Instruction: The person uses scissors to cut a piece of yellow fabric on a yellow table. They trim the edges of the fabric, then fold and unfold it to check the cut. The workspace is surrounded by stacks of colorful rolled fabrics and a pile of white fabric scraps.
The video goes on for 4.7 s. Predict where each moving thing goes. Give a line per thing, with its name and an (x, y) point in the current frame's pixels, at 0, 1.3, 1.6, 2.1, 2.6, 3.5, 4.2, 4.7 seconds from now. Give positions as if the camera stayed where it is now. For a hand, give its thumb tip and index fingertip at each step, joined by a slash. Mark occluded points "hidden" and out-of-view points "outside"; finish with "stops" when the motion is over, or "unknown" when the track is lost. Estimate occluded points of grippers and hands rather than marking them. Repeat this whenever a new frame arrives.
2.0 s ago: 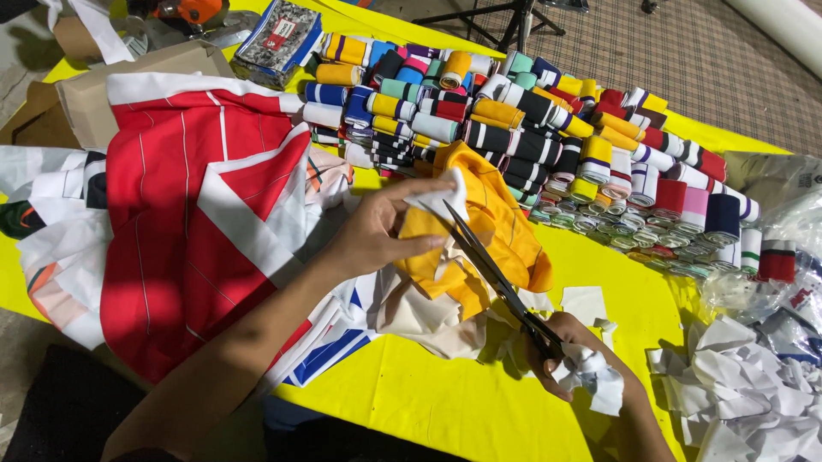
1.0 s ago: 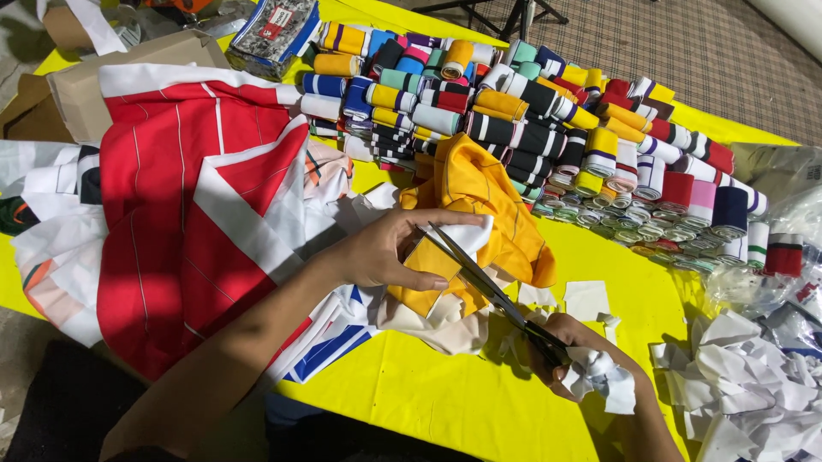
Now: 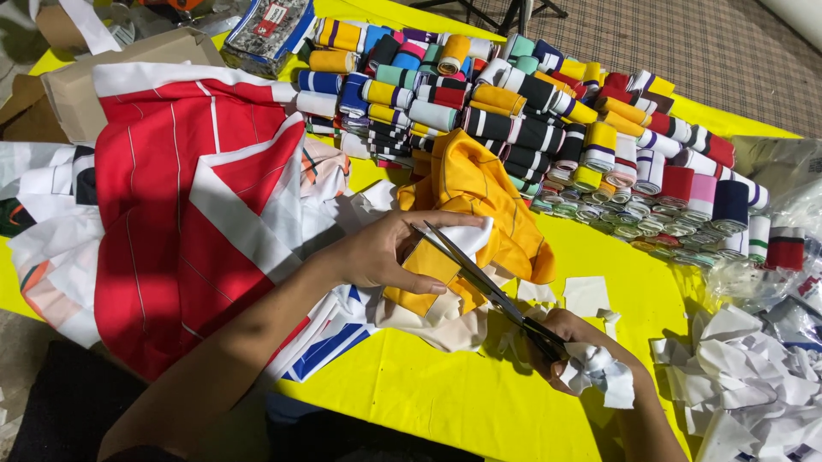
black tailor's scissors: (503, 303) (498, 298) (495, 299) (495, 298) (491, 297) (486, 296) stops
bunch of white fabric scraps: (598, 373) (588, 375) (586, 373) (585, 373) (580, 373) stops
left hand: (443, 293)/(478, 226) (442, 292)/(478, 218) (448, 297)/(480, 226) (449, 298)/(480, 224) (449, 298)/(482, 223) (452, 299)/(484, 223) (452, 302)/(483, 218) (457, 301)/(481, 208)
right hand: (547, 366)/(558, 377) (534, 367)/(573, 385) (537, 367)/(552, 379) (539, 369)/(555, 385) (530, 366)/(560, 389) (525, 366)/(549, 387) (535, 366)/(540, 381) (525, 365)/(545, 387)

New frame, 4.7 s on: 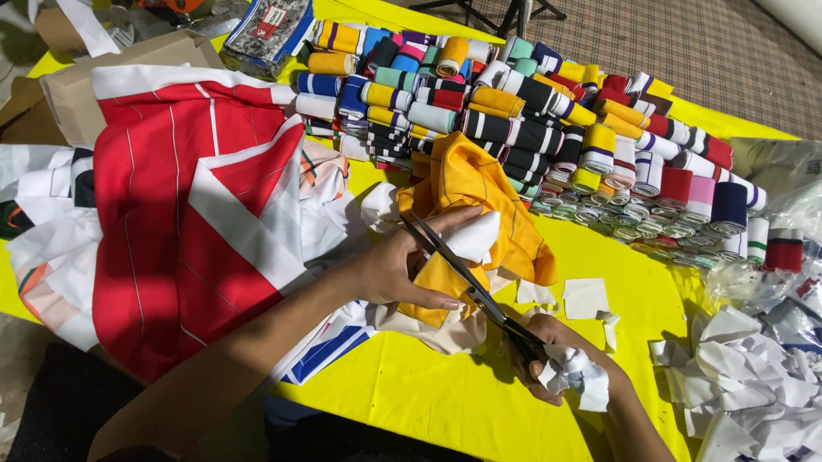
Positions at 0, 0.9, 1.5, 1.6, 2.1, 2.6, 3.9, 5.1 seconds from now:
black tailor's scissors: (482, 296) (479, 296) (503, 258) (504, 260) (528, 250) (468, 252) stops
yellow fabric strip with white backing: (443, 272) (443, 273) (432, 240) (438, 249) (456, 287) (466, 326) (500, 248) (465, 255)
yellow pinstriped garment: (488, 208) (488, 208) (488, 208) (488, 208) (472, 248) (472, 276) (525, 281) (525, 281)
bunch of white fabric scraps: (575, 375) (571, 376) (532, 347) (531, 345) (547, 340) hidden hidden hidden
cream fabric piece: (437, 329) (437, 329) (437, 329) (437, 329) (412, 336) (408, 351) (454, 325) (454, 325)
left hand: (457, 304)/(480, 211) (454, 308)/(480, 210) (426, 226)/(435, 184) (458, 265)/(445, 169) (423, 304)/(452, 292) (439, 330)/(473, 307) (498, 254)/(541, 205) (466, 192)/(478, 208)
right hand: (525, 368)/(545, 389) (519, 369)/(550, 393) (508, 330)/(532, 330) (508, 325)/(539, 330) (531, 324)/(550, 321) (524, 316)/(509, 287) (490, 282)/(495, 278) (471, 298)/(465, 290)

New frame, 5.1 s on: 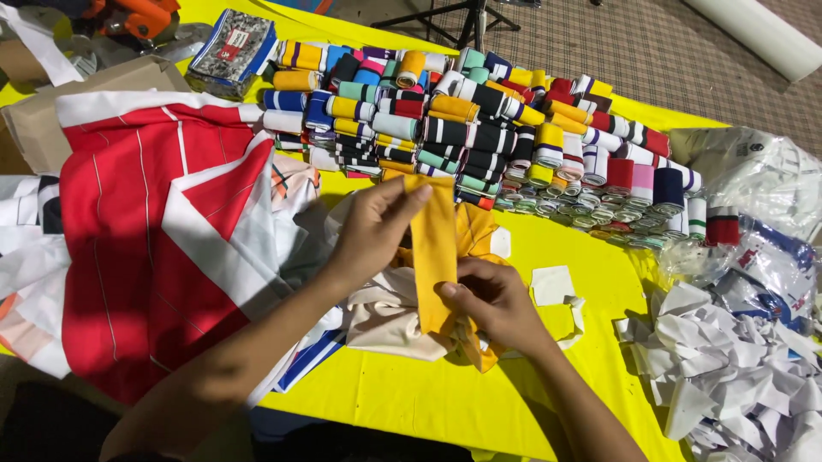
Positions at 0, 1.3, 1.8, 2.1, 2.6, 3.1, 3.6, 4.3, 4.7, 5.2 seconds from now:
yellow fabric strip with white backing: (434, 250) (447, 260) (461, 230) (462, 234) (484, 244) (440, 252) (428, 242) (450, 247) (434, 228) (421, 236)
left hand: (428, 190)/(441, 205) (449, 244)/(450, 268) (477, 171)/(469, 209) (484, 240)/(477, 240) (458, 273)/(465, 276) (442, 182)/(460, 191) (434, 219)/(424, 256) (458, 266)/(442, 247) (450, 247)/(448, 236) (416, 194)/(414, 168)
right hand: (445, 292)/(439, 286) (474, 243)/(471, 241) (457, 269)/(454, 267) (463, 262)/(461, 265) (503, 233)/(496, 238) (449, 282)/(444, 280) (462, 247)/(463, 247) (460, 254)/(467, 258) (474, 254)/(477, 230) (463, 260)/(459, 259)

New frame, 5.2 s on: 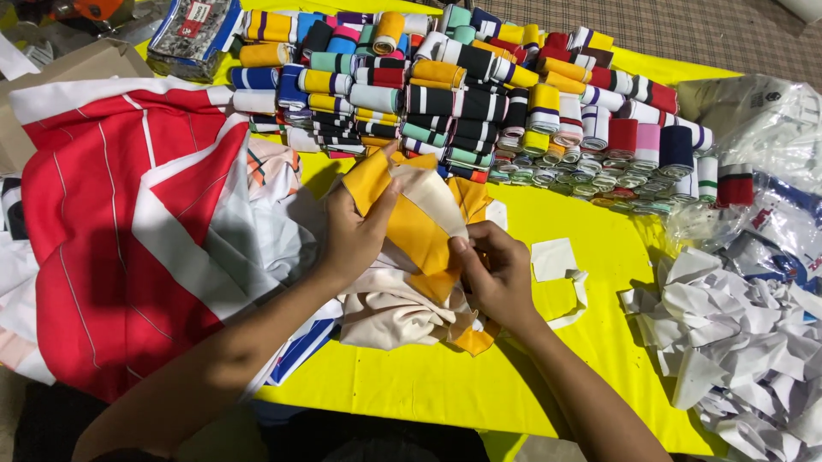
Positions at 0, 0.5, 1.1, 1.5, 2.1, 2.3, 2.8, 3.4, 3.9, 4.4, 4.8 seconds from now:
yellow fabric strip with white backing: (408, 221) (411, 207) (451, 212) (446, 185) (463, 239) (465, 227) (440, 213) (422, 189) (433, 202) (448, 208) (440, 217)
left hand: (399, 176)/(395, 148) (406, 176)/(382, 152) (404, 186)/(397, 204) (370, 162)/(359, 141) (463, 289)/(449, 248) (466, 266)/(442, 257) (437, 208)/(442, 205) (399, 185)/(392, 154) (429, 213)/(414, 171) (450, 245)/(436, 180) (408, 199)/(406, 186)
right hand: (455, 243)/(451, 241) (461, 235)/(464, 203) (509, 205)/(503, 183) (529, 198)/(521, 181) (483, 221)/(476, 202) (483, 217)/(477, 195) (461, 238)/(472, 207) (470, 227)/(462, 215) (455, 247)/(452, 228) (465, 221)/(457, 221) (468, 224)/(464, 225)

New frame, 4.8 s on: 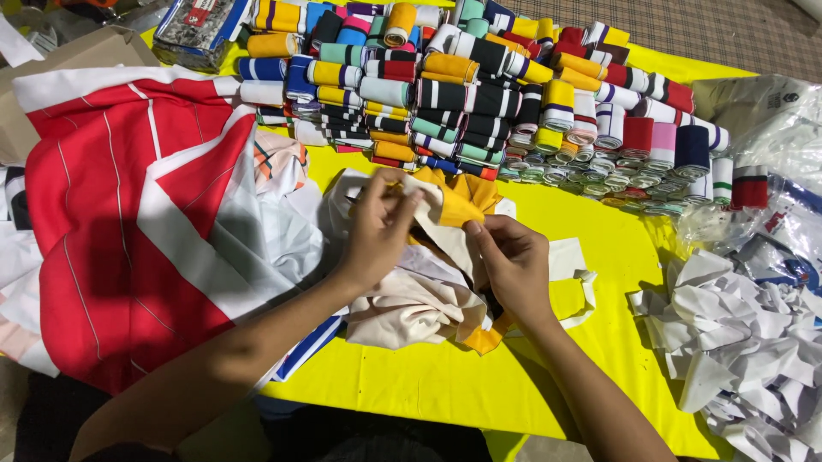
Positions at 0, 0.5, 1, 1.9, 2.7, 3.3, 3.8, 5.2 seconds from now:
yellow fabric strip with white backing: (447, 216) (469, 218) (466, 225) (457, 217) (456, 219) (456, 221) (454, 221) (500, 221)
left hand: (415, 197)/(413, 184) (447, 227)/(407, 150) (447, 232)/(432, 170) (439, 212)/(444, 175) (447, 223)/(434, 169) (445, 220)/(441, 190) (445, 222)/(443, 198) (440, 233)/(446, 217)
right hand: (476, 224)/(471, 225) (493, 212)/(484, 207) (479, 222)/(475, 219) (466, 235)/(468, 235) (467, 232)/(481, 224) (458, 246)/(461, 234) (465, 237)/(459, 233) (588, 199)/(576, 194)

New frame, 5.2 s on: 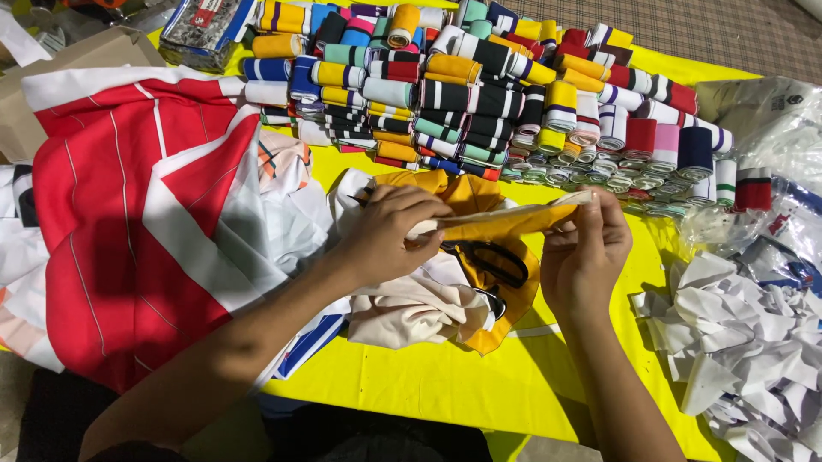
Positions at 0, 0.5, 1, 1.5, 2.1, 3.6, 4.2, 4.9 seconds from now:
yellow fabric strip with white backing: (503, 222) (513, 233) (482, 208) (477, 247) (453, 223) (435, 211) (424, 191) (433, 196)
left hand: (443, 234)/(450, 218) (387, 209)/(418, 189) (325, 160)/(335, 121) (347, 183)/(368, 157) (414, 203)/(399, 138) (387, 178)/(379, 143) (346, 154)/(333, 132) (368, 177)/(360, 152)
right hand: (592, 201)/(580, 196) (654, 202)/(640, 184) (647, 199)/(644, 195) (608, 213)/(598, 207) (495, 243)/(493, 234) (456, 250)/(474, 209) (469, 232)/(478, 224) (498, 224)/(509, 212)

